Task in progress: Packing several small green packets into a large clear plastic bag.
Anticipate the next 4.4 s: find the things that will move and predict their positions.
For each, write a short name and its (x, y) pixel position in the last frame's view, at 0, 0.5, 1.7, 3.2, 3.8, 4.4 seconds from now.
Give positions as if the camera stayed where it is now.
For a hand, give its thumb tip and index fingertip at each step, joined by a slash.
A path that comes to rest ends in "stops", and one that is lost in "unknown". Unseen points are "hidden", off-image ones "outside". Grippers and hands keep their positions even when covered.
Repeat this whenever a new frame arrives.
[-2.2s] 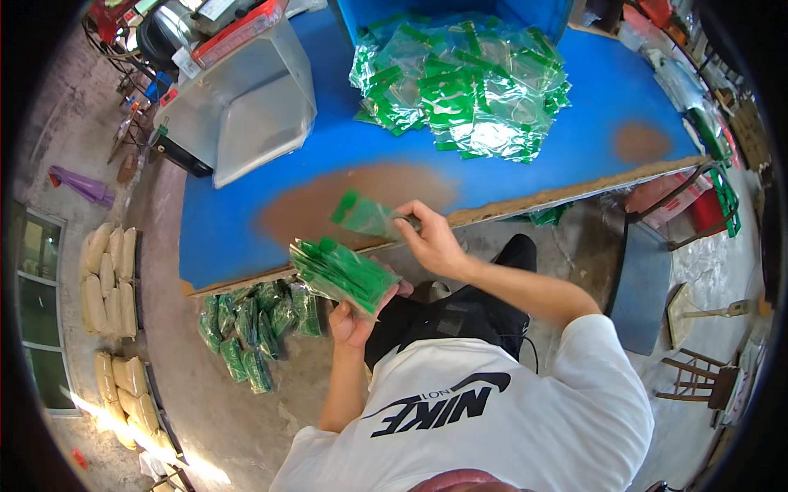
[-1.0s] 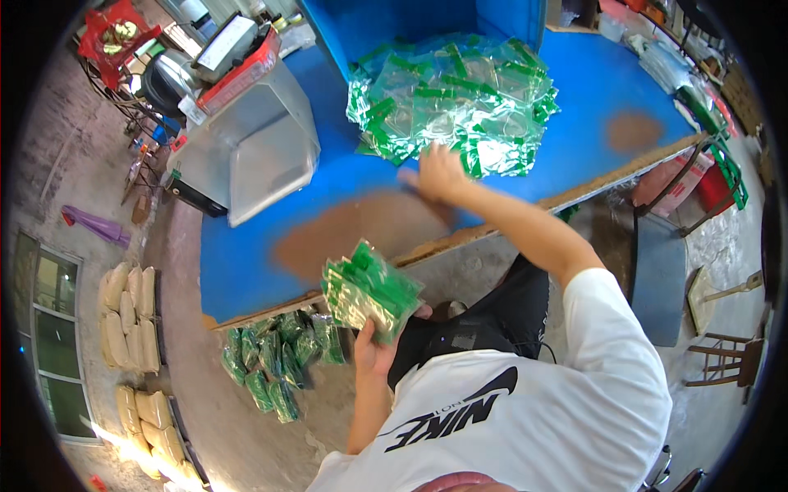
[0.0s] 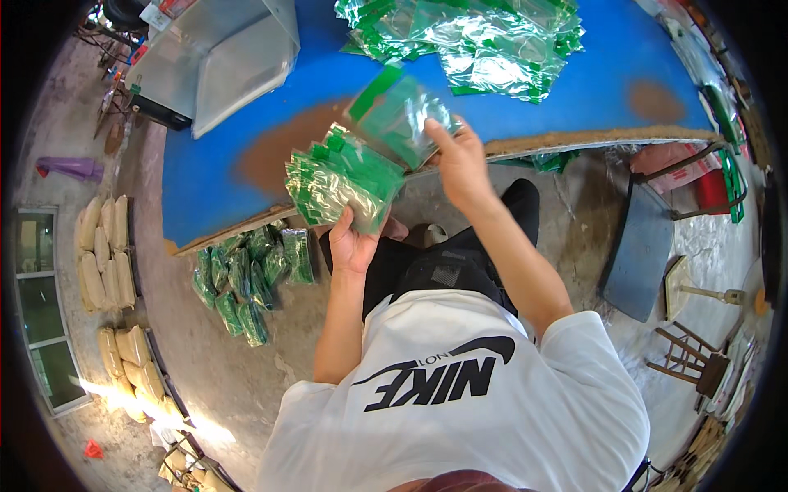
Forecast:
stack of green packets: (343, 181) (344, 182) (370, 107) (334, 201) (340, 202) (325, 210)
small green packet: (403, 116) (389, 212) hidden hidden hidden hidden
left hand: (346, 207)/(353, 181) (334, 207)/(343, 185) (383, 135)/(346, 84) (336, 221)/(339, 202) (337, 234)/(355, 211) (323, 240)/(329, 212)
right hand: (424, 123)/(423, 117) (398, 206)/(399, 200) (389, 138)/(402, 77) (387, 174)/(375, 137) (368, 74)/(373, 57) (351, 131)/(346, 105)

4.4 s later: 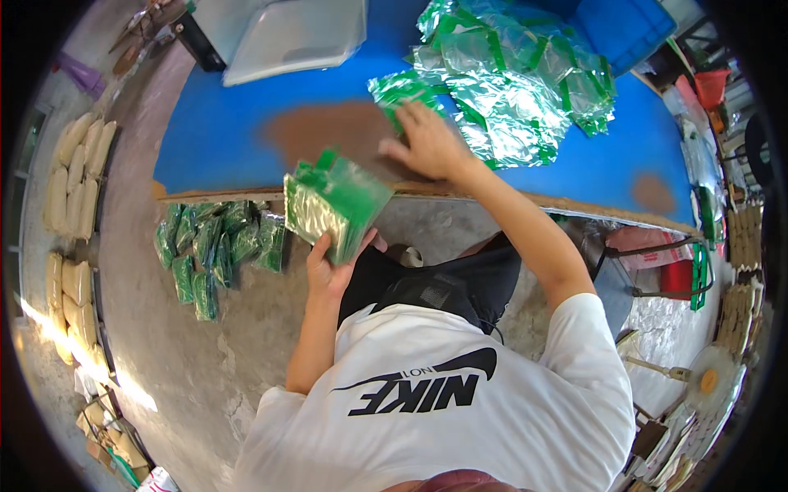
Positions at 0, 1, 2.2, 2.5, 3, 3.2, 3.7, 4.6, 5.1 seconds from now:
stack of green packets: (335, 205) (360, 213) (355, 221) (359, 222) (366, 208) (362, 209) (396, 157) (404, 124) (408, 121)
small green packet: hidden hidden (413, 179) (510, 160) (403, 186) hidden hidden hidden hidden
left hand: (327, 235)/(334, 209) (349, 247)/(355, 218) (340, 267)/(344, 227) (339, 265)/(348, 228) (344, 252)/(348, 210) (334, 261)/(344, 225) (353, 205)/(371, 181) (410, 157)/(383, 85) (402, 159)/(372, 109)
right hand: (391, 139)/(394, 112) (434, 165)/(447, 146) (426, 201)/(421, 198) (500, 192)/(503, 183) (418, 199)/(418, 200) (490, 110)/(507, 97) (469, 147)/(459, 139) (405, 159)/(436, 99) (446, 134)/(449, 103)

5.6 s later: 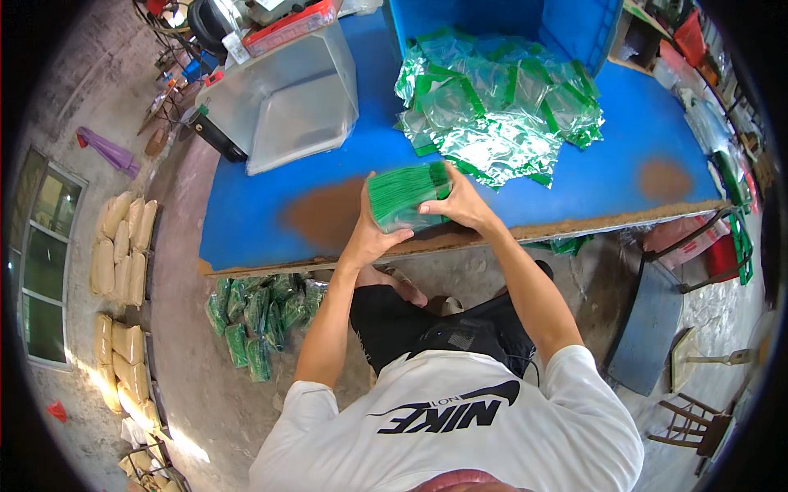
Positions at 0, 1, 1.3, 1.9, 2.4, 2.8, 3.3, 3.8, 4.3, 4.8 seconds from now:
stack of green packets: (408, 197) (405, 218) (427, 218) (457, 201) (452, 191) (459, 213) (448, 221) (438, 233) (406, 226) (407, 244)
large clear plastic bag: hidden hidden hidden (316, 124) (302, 130) (349, 184) (400, 185) (443, 214) (456, 253) (440, 259)
left hand: (410, 232)/(371, 173) (352, 198)/(366, 189) (377, 174)/(383, 171) (304, 135)/(301, 143) (315, 130)/(306, 143) (370, 196)/(363, 195) (408, 189)/(406, 193) (515, 197)/(539, 174) (554, 261)/(582, 248) (344, 212)/(386, 210)
right hand: (415, 213)/(424, 173) (392, 232)/(398, 190) (435, 209)/(433, 188) (489, 190)/(470, 191) (479, 179)/(457, 179) (470, 192)/(462, 190) (437, 195)/(431, 195) (429, 215)/(429, 190) (414, 216)/(420, 201) (414, 187)/(396, 214)

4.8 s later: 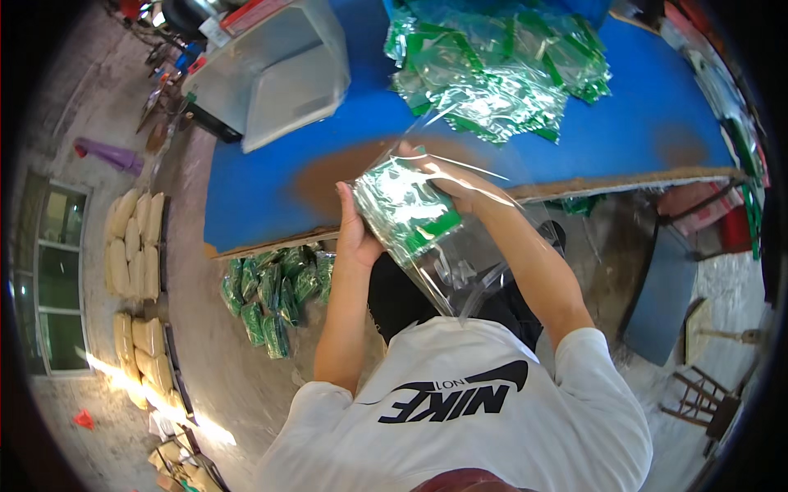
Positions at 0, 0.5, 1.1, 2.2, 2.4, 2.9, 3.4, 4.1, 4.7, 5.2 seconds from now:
stack of green packets: (406, 207) (401, 170) (370, 170) (288, 176) (280, 180) stops
large clear plastic bag: (443, 221) (433, 189) (381, 199) (289, 201) (288, 207) stops
stack of green packets: hidden hidden hidden hidden hidden (406, 213) (414, 209) (386, 215) (395, 224) (400, 224)
small green packet: hidden hidden hidden hidden hidden hidden hidden (393, 152) (422, 158) (396, 177)
left hand: (341, 179)/(386, 173) (344, 177)/(363, 174) (310, 164)/(301, 159) (301, 186)/(288, 166) (387, 217)/(406, 229) (404, 235)/(407, 229) (416, 227)/(419, 220) (394, 235)/(399, 226) (397, 248)/(394, 236) (400, 247)/(395, 235)
right hand: (412, 147)/(396, 177) (451, 147)/(397, 154) (414, 176)/(405, 180) (482, 148)/(489, 112) (456, 205)/(455, 168) (427, 198)/(438, 198) (454, 190)/(464, 185) (412, 167)/(421, 171) (423, 160)/(424, 132) (383, 188)/(366, 167)

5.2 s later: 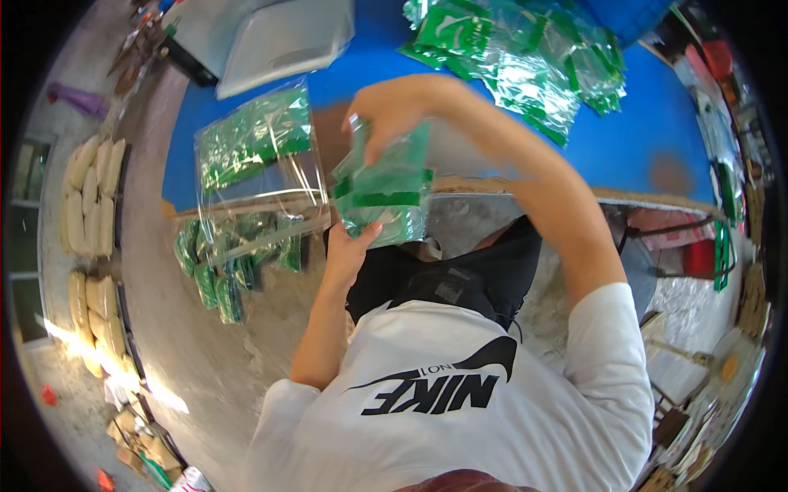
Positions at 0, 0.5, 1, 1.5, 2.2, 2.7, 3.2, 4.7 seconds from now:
stack of green packets: (383, 199) (378, 191) (389, 189) (386, 207) (359, 196) (376, 254) (364, 207) (360, 221)
small green packet: (392, 150) (417, 52) hidden hidden hidden hidden hidden hidden
green packet with swoosh print: (457, 31) (457, 31) (457, 31) (457, 31) (457, 31) (392, 183) hidden hidden
left hand: (380, 225)/(375, 210) (381, 214)/(383, 202) (398, 209)/(401, 195) (395, 231)/(393, 207) (369, 216)/(371, 199) (377, 267)/(367, 240) (368, 241)/(376, 215) (354, 251)/(351, 223)
right hand: (377, 161)/(357, 134) (426, 67)/(429, 65) (487, 88)/(503, 78) (481, 120)/(488, 87) (394, 125)/(409, 110) (423, 201)/(412, 192) (518, 124)/(522, 103) (421, 148)/(418, 136)

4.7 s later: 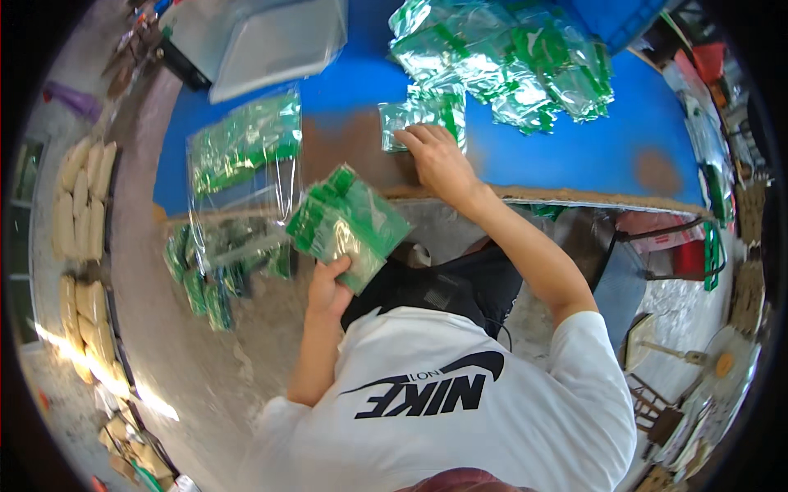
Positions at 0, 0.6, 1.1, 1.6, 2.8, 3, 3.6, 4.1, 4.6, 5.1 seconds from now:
stack of green packets: (348, 226) (348, 215) (350, 213) (368, 212) (347, 219) (342, 211) (357, 205) (370, 201) (374, 201) (364, 201)
small green packet: hidden hidden hidden hidden (404, 108) (375, 147) hidden hidden hidden hidden
left hand: (343, 256)/(340, 229) (357, 241)/(353, 217) (358, 239)/(358, 217) (367, 245)/(366, 219) (345, 249)/(351, 220) (343, 239)/(351, 209) (351, 235)/(357, 211) (359, 240)/(361, 213) (368, 241)/(374, 214) (358, 245)/(371, 220)
right hand: (409, 154)/(406, 142) (418, 182)/(396, 163) (396, 120)/(410, 85) (433, 81)/(459, 61) (391, 128)/(409, 104) (382, 173)/(382, 161) (422, 183)/(421, 161) (450, 127)/(466, 123) (446, 95)/(450, 87) (424, 168)/(427, 154)

